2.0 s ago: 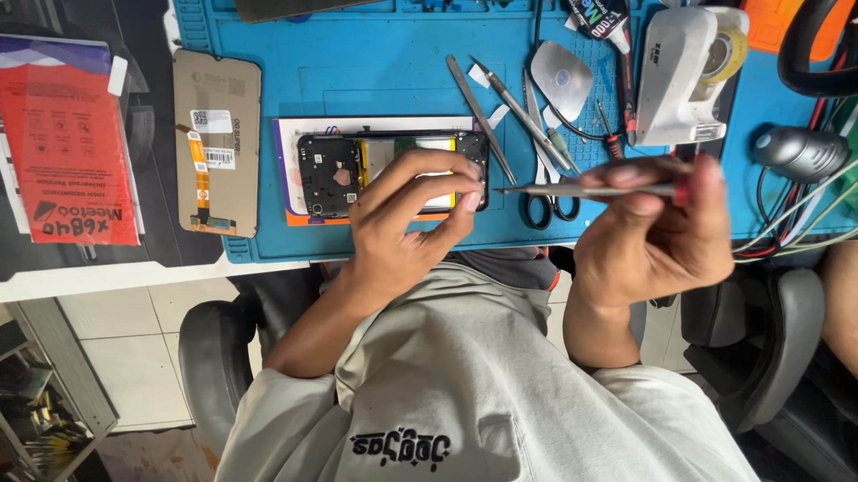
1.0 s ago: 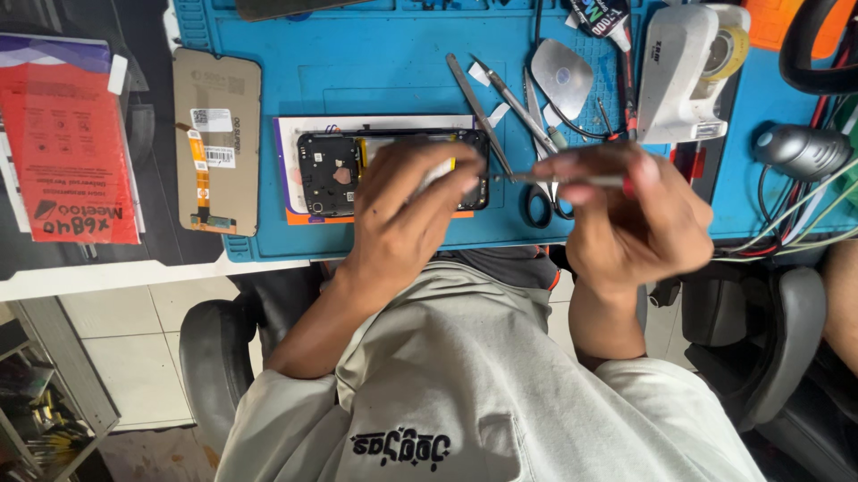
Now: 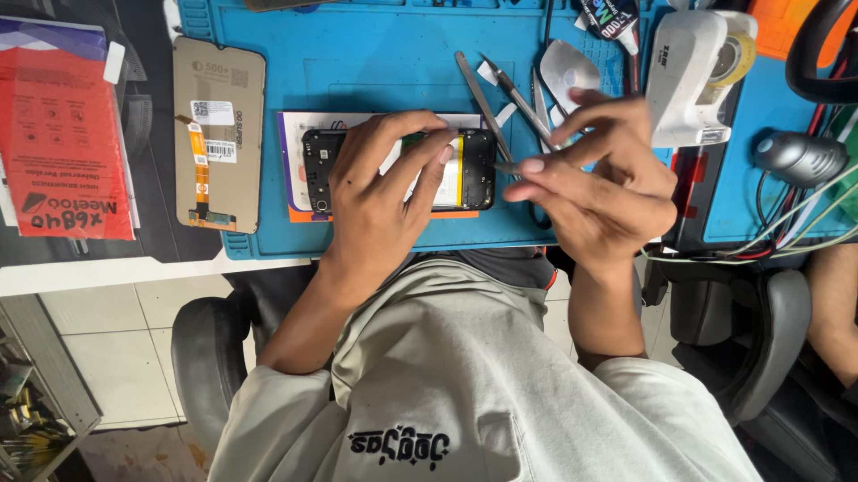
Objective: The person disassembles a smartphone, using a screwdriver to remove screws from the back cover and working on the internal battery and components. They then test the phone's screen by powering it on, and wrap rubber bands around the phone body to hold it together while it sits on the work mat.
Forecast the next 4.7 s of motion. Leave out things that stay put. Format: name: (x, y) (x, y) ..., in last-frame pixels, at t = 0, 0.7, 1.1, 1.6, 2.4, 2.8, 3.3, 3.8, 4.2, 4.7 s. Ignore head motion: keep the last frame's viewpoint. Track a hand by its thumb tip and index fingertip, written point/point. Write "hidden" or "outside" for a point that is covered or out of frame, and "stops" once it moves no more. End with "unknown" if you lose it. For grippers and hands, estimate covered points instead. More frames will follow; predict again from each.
silver screwdriver with red cap: (516, 167) (534, 153) (558, 149) (585, 158) (604, 157) (603, 184) (540, 188) (538, 132) (524, 134) (525, 135)
left hand: (445, 148)/(449, 131) (464, 162)/(470, 139) (475, 174)/(479, 151) (481, 198)/(492, 180) (483, 188)/(486, 172) (482, 189)/(481, 177) (475, 186)/(479, 172) (432, 159)/(426, 138) (398, 207)/(361, 121) (143, 130)/(139, 107)
right hand: (509, 188)/(530, 147) (522, 175)/(541, 135) (581, 138)/(612, 97) (621, 151)/(666, 108) (663, 148)/(721, 104) (650, 189)/(724, 155) (567, 173)/(594, 168) (551, 113)/(569, 89) (521, 149)/(540, 110) (530, 118)/(543, 104)

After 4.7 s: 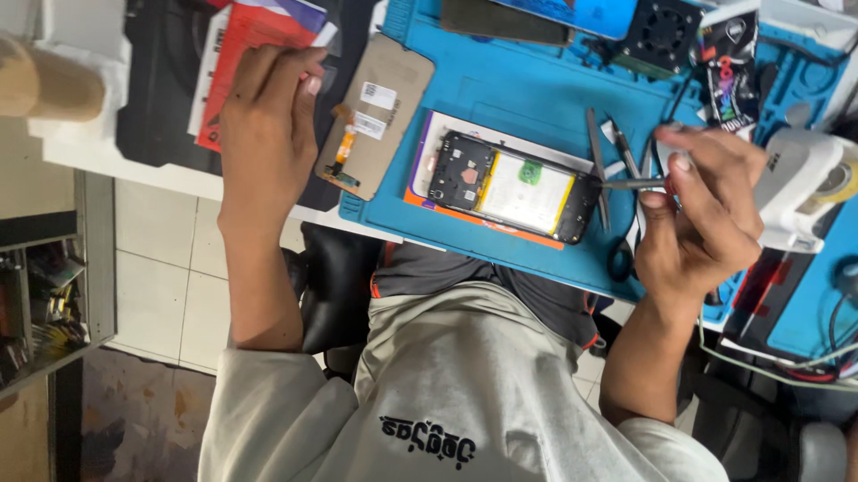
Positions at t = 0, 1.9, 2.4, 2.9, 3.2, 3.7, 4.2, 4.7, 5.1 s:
silver screwdriver with red cap: (637, 183) (743, 239) (756, 236) (835, 122) (613, 99) (565, 60) (559, 66) (544, 77) (587, 84)
small round clear plastic container: hidden hidden hidden (709, 110) (520, 87) (514, 73) (512, 68) (508, 78) (515, 80)
right hand: (643, 171)/(668, 159) (801, 202)/(805, 180) (813, 197)/(803, 182) (702, 140)/(763, 85) (513, 123)/(553, 54) (512, 111)/(530, 48) (523, 103)/(515, 55) (538, 106)/(522, 79) (507, 154)/(550, 75)

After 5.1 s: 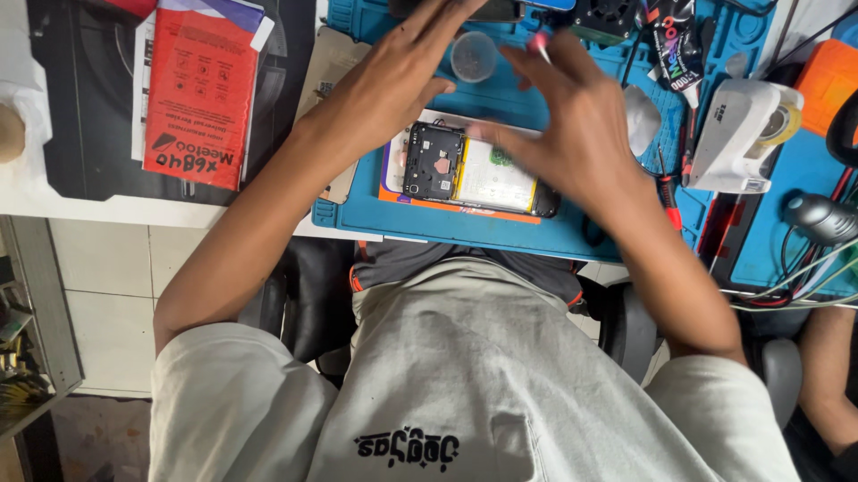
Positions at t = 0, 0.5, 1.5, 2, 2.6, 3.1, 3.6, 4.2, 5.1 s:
silver screwdriver with red cap: (544, 54) (526, 143) (560, 128) (582, 115) hidden hidden hidden hidden hidden
opened smartphone: (480, 170) (477, 169) (501, 158) (513, 135) (714, 115) (631, 155) (626, 152) (634, 156) (681, 159)
left hand: (447, 84)/outside (432, 207)/(439, 110) (455, 198)/(457, 87) (420, 198)/(422, 82) (495, 228)/(478, 118) (596, 263)/(560, 133) (594, 259)/(564, 130) (598, 265)/(568, 133) (637, 290)/(585, 144)
right hand: (475, 133)/(507, 48) (483, 211)/(495, 139) (511, 206)/(524, 126) (543, 178)/(548, 102) (751, 179)/(668, 93) (647, 223)/(612, 199) (648, 221)/(617, 179) (647, 226)/(630, 182) (699, 221)/(654, 142)

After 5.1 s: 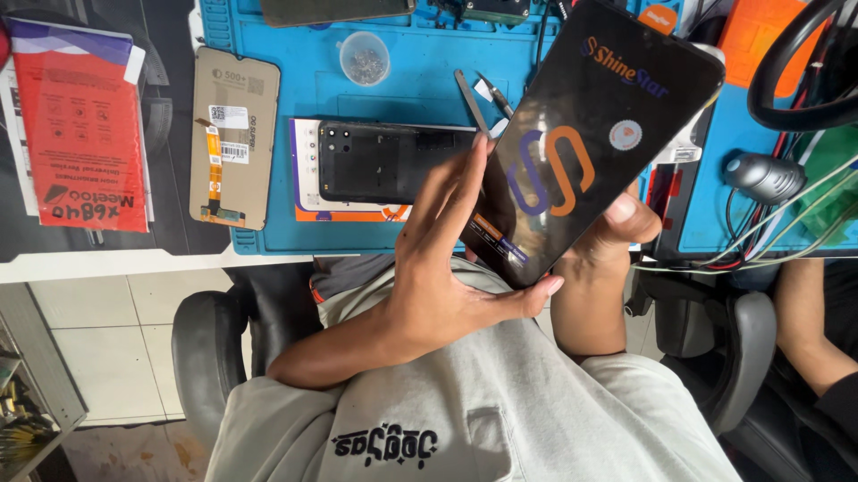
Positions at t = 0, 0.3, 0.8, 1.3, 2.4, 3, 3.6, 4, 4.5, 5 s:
silver screwdriver with red cap: hidden hidden hidden hidden hidden hidden hidden hidden (455, 170) (424, 132)
opened smartphone: (586, 141) (581, 140) (571, 141) (563, 140) (560, 140) (554, 138) (541, 120) (464, 129) (391, 170) (203, 93)
left hand: (554, 282)/(472, 144) (552, 287)/(469, 141) (547, 276)/(469, 140) (540, 273)/(468, 132) (539, 273)/(470, 132) (540, 263)/(460, 128) (533, 260)/(447, 149) (387, 172)/(352, 87) (334, 227)/(302, 66) (86, 68)/outside
right hand: (615, 201)/(568, 122) (622, 193)/(558, 120) (602, 188)/(564, 106) (596, 184)/(561, 102) (595, 182)/(566, 100) (589, 177)/(548, 101) (614, 159)/(497, 113) (516, 171)/(450, 118) (397, 219)/(394, 123) (440, 131)/(415, 124)

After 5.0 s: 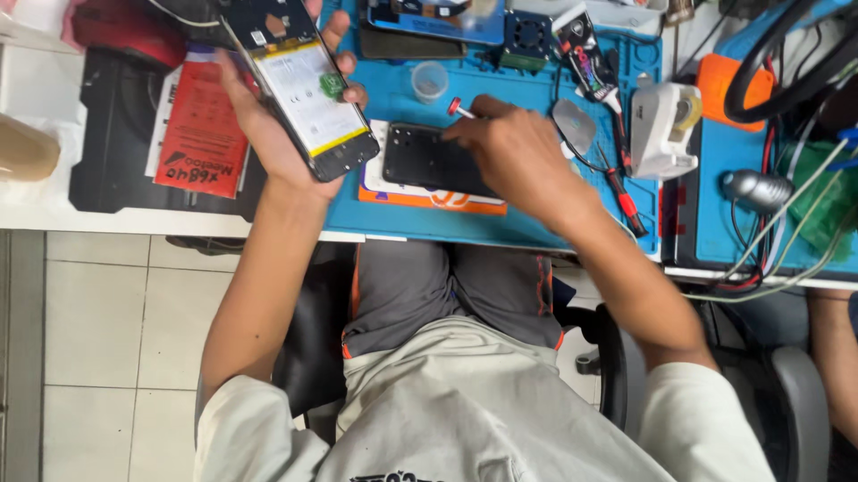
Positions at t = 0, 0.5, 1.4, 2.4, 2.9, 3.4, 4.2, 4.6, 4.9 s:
silver screwdriver with red cap: (468, 114) (479, 109) (498, 82) stops
opened smartphone: (298, 80) (361, 104) (397, 76) (537, 121) (518, 92) (518, 88) (528, 108) (518, 113) (497, 131)
yellow rubber band: hidden hidden hidden (592, 41) (540, 99) (539, 95) (544, 113) (533, 114) (514, 130)
yellow rubber band: hidden hidden hidden (383, 64) (383, 64) (383, 64) (383, 64) (371, 30) outside
left hand: (222, 50)/(310, 8) (321, 54)/(377, 73) (406, 74)/(373, 40) (536, 120)/(517, 64) (516, 94)/(480, 40) (520, 96)/(482, 42) (362, 63)/(340, 63) (365, 55)/(353, 59) (412, 9)/outside
right hand: (475, 142)/(454, 136) (492, 124)/(489, 114) outside (564, 97)/outside (522, 192)/(593, 64) (525, 186)/(578, 91) (537, 161)/(541, 135) (531, 162)/(536, 136) (520, 172)/(521, 148)

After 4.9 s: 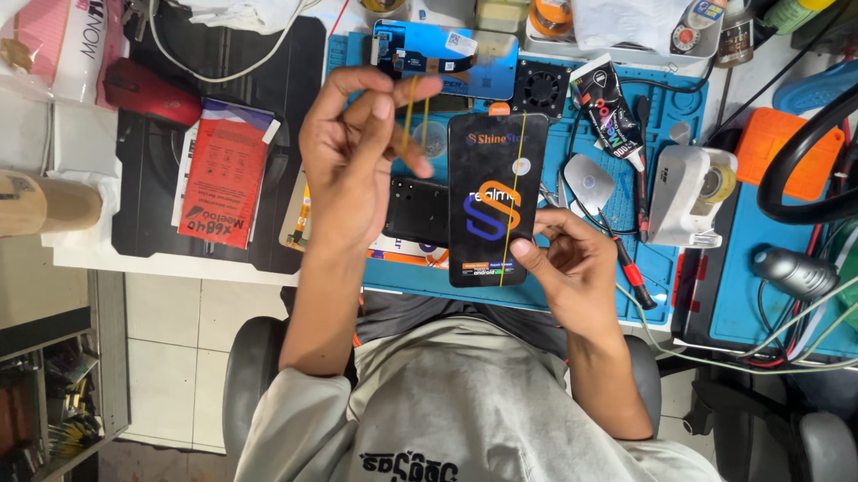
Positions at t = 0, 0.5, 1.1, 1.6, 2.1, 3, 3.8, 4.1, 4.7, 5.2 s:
opened smartphone: (495, 199) (512, 202) (598, 155) (514, 185) (451, 237) (452, 241) (457, 236) (457, 243) (464, 253) (461, 260)
yellow rubber band: (513, 199) (531, 201) (617, 165) (542, 177) (472, 237) (472, 243) (472, 236) (471, 245) (477, 256) (472, 261)
yellow rubber band: (416, 118) (496, 168) (456, 240) (469, 228) (430, 233) (432, 252) (437, 242) (433, 246) (440, 260) (439, 264)
left hand: (394, 108)/(389, 88) (502, 213)/(438, 67) (498, 275)/(442, 150) (516, 244)/(438, 141) (470, 235)/(424, 92) (471, 196)/(470, 164) (465, 193)/(450, 173) (453, 192)/(446, 181) (458, 203)/(439, 191) (453, 217)/(431, 211)
right hand: (515, 245)/(519, 219) (536, 246)/(537, 219) (582, 211)/(594, 194) (516, 240)/(525, 209) (488, 278)/(486, 246) (489, 282)/(489, 252) (490, 278)/(494, 252) (491, 280)/(495, 254) (498, 292)/(505, 266) (496, 296)/(505, 272)

